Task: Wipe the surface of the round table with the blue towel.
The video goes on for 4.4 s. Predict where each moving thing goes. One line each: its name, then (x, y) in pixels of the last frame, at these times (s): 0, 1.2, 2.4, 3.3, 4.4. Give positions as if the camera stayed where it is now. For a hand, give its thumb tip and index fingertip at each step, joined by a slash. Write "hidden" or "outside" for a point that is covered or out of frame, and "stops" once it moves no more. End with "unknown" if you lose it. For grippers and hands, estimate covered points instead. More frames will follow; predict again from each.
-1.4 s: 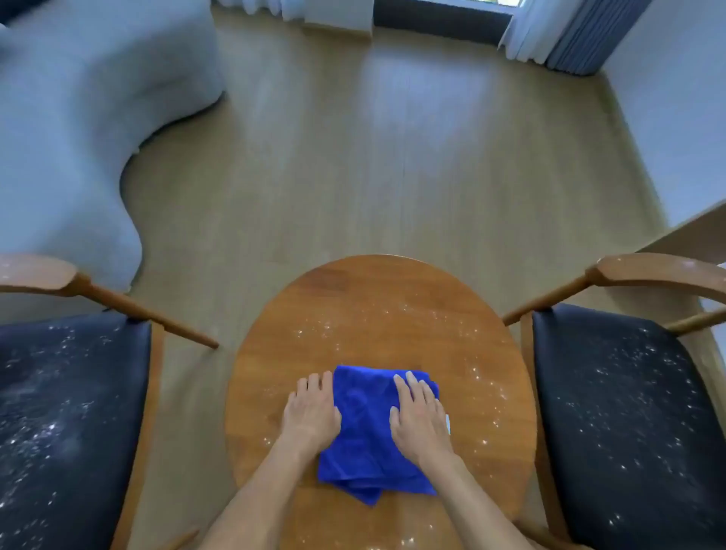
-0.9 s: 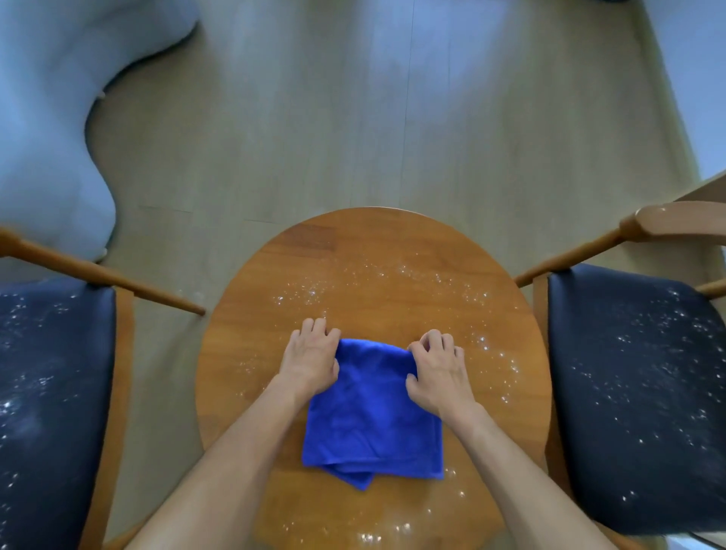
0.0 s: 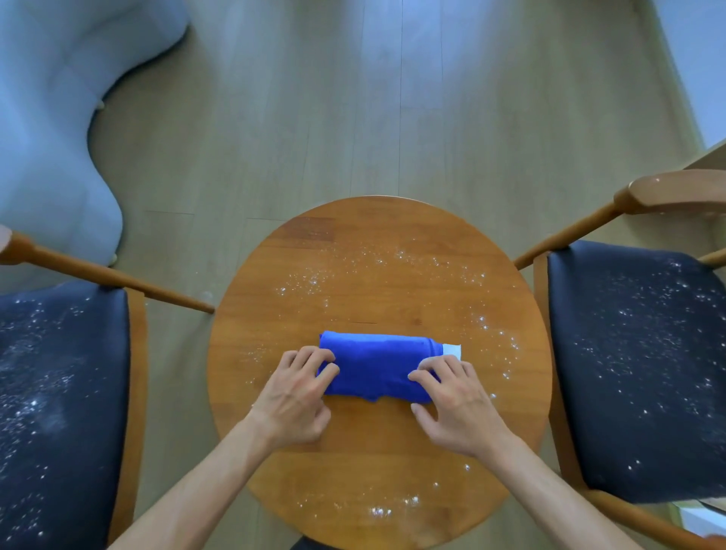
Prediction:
blue towel: (379, 366) (534, 381) (491, 375) (499, 391) (511, 458)
left hand: (310, 411)/(324, 387) (353, 393)/(349, 353) (365, 365)/(333, 370) (360, 382)/(347, 337) (337, 403)/(338, 357)
right hand: (422, 408)/(417, 385) (517, 372)/(532, 349) (475, 377)/(473, 352) (472, 377)/(493, 357) (504, 456)/(506, 427)

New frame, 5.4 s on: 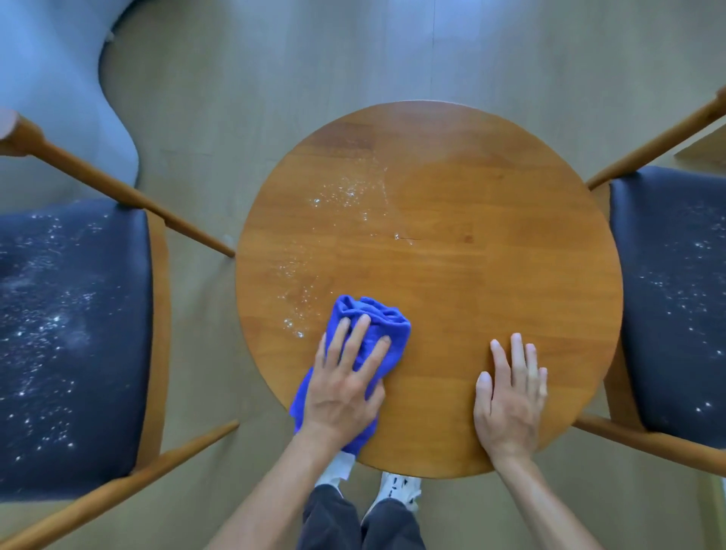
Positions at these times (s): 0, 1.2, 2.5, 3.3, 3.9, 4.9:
blue towel: (354, 372) (317, 293) (322, 207) (261, 233) (303, 273) (276, 276)
left hand: (376, 380)/(382, 341) (340, 300)/(336, 261) (310, 293)/(300, 277) (272, 219)/(269, 191) (321, 274)/(326, 248) (293, 261)/(288, 240)
right hand: (489, 374)/(498, 346) (488, 372)/(500, 344) (417, 224)/(429, 201) (441, 260)/(458, 236) stops

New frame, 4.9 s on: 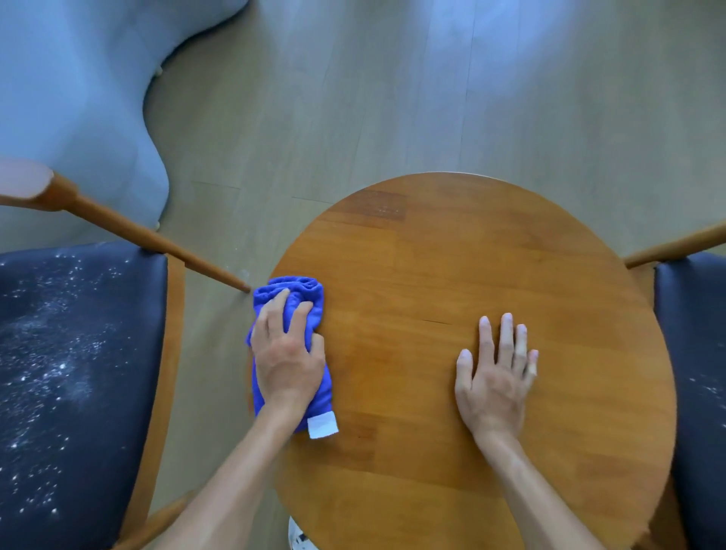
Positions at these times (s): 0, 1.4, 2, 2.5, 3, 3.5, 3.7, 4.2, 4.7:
blue towel: (290, 352) (600, 282) (571, 273) (421, 386) (562, 477) (617, 514) (567, 524) (369, 518) (376, 446)
left hand: (310, 337)/(307, 313) (332, 312)/(322, 277) (334, 310)/(320, 278) (331, 312)/(318, 277) (330, 311)/(323, 279) (382, 405)/(365, 346) (383, 403)/(364, 344) (398, 513)/(384, 445) (390, 461)/(408, 425)
right hand: (470, 351)/(488, 321) (584, 255)/(604, 245) (542, 262)/(551, 242) (388, 378)/(391, 350) (538, 442)/(562, 424) (588, 492)/(591, 462) (544, 489)/(568, 471) (478, 496)/(481, 450) (491, 478)/(496, 438)

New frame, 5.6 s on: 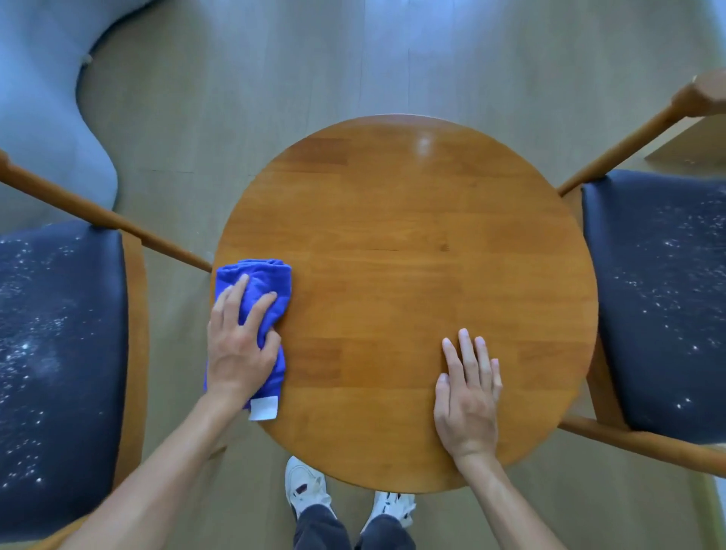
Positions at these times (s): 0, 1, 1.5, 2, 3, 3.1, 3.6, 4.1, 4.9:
blue towel: (250, 332) (503, 412) (381, 361) (540, 277) (319, 193) (275, 214) (454, 175) (476, 187) (522, 224)
left hand: (267, 326)/(266, 300) (321, 338)/(310, 300) (312, 310)/(301, 288) (310, 288)/(297, 258) (307, 292)/(294, 260) (306, 291)/(292, 266) (310, 293)/(297, 260) stops
right hand: (448, 373)/(449, 340) (480, 405)/(483, 376) (361, 371)/(354, 331) (524, 251)/(554, 239) (293, 193)/(305, 163) (249, 227)/(251, 198) (430, 158)/(456, 145) (458, 182)/(468, 159) (503, 221)/(513, 195)

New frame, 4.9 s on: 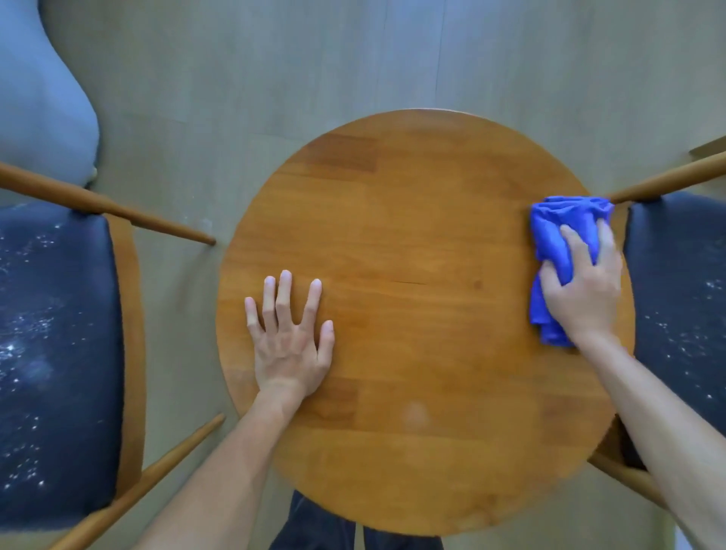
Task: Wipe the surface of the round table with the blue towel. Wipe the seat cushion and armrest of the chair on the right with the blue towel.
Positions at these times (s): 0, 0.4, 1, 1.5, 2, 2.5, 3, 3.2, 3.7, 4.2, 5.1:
blue towel: (567, 268) (350, 168) (608, 336) (370, 302) (385, 304) (392, 372) (285, 415) (432, 458) (358, 469) (604, 365) (513, 414)
left hand: (325, 320)/(312, 281) (322, 319)/(308, 280) (324, 318)/(310, 278) (342, 290)/(319, 256) (396, 321)/(409, 284) (421, 388)/(424, 346) (311, 418)/(304, 379) (478, 467)/(466, 425) (343, 337)/(335, 305) (367, 353)/(347, 311) (437, 372)/(477, 315)
right hand: (547, 261)/(562, 231) (319, 166)/(326, 128) (593, 317)/(619, 306) (421, 295)/(423, 257) (488, 325)/(500, 294) (489, 324)/(500, 294) (487, 326)/(496, 292) (492, 365)/(489, 328) (330, 490)/(336, 448) (588, 342)/(635, 333) (534, 441)/(568, 372)

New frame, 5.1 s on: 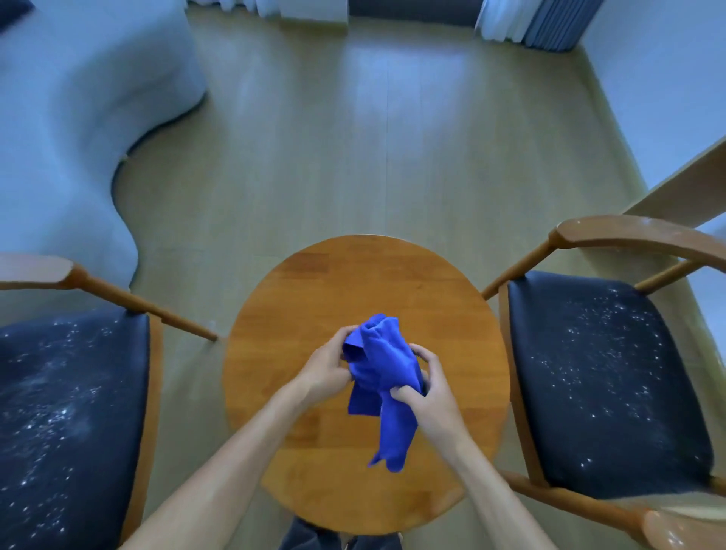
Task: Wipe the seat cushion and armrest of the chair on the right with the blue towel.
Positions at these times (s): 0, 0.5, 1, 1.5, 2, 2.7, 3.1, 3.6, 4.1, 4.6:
blue towel: (383, 380) (470, 326) (488, 141) (502, 139) (503, 184) outside outside outside outside (719, 337)
left hand: (349, 368)/(367, 334) (453, 240)/(485, 212) (453, 35)/(442, 47) (375, 35)/(431, 3) (484, 61)/(457, 64) outside outside outside outside/(719, 361) (565, 322)/(549, 310)
right hand: (391, 389)/(403, 351) (492, 304)/(456, 281) (605, 160)/(577, 160) (621, 30)/(605, 75) (554, 47)/(580, 101) outside outside outside outside outside/(721, 310)

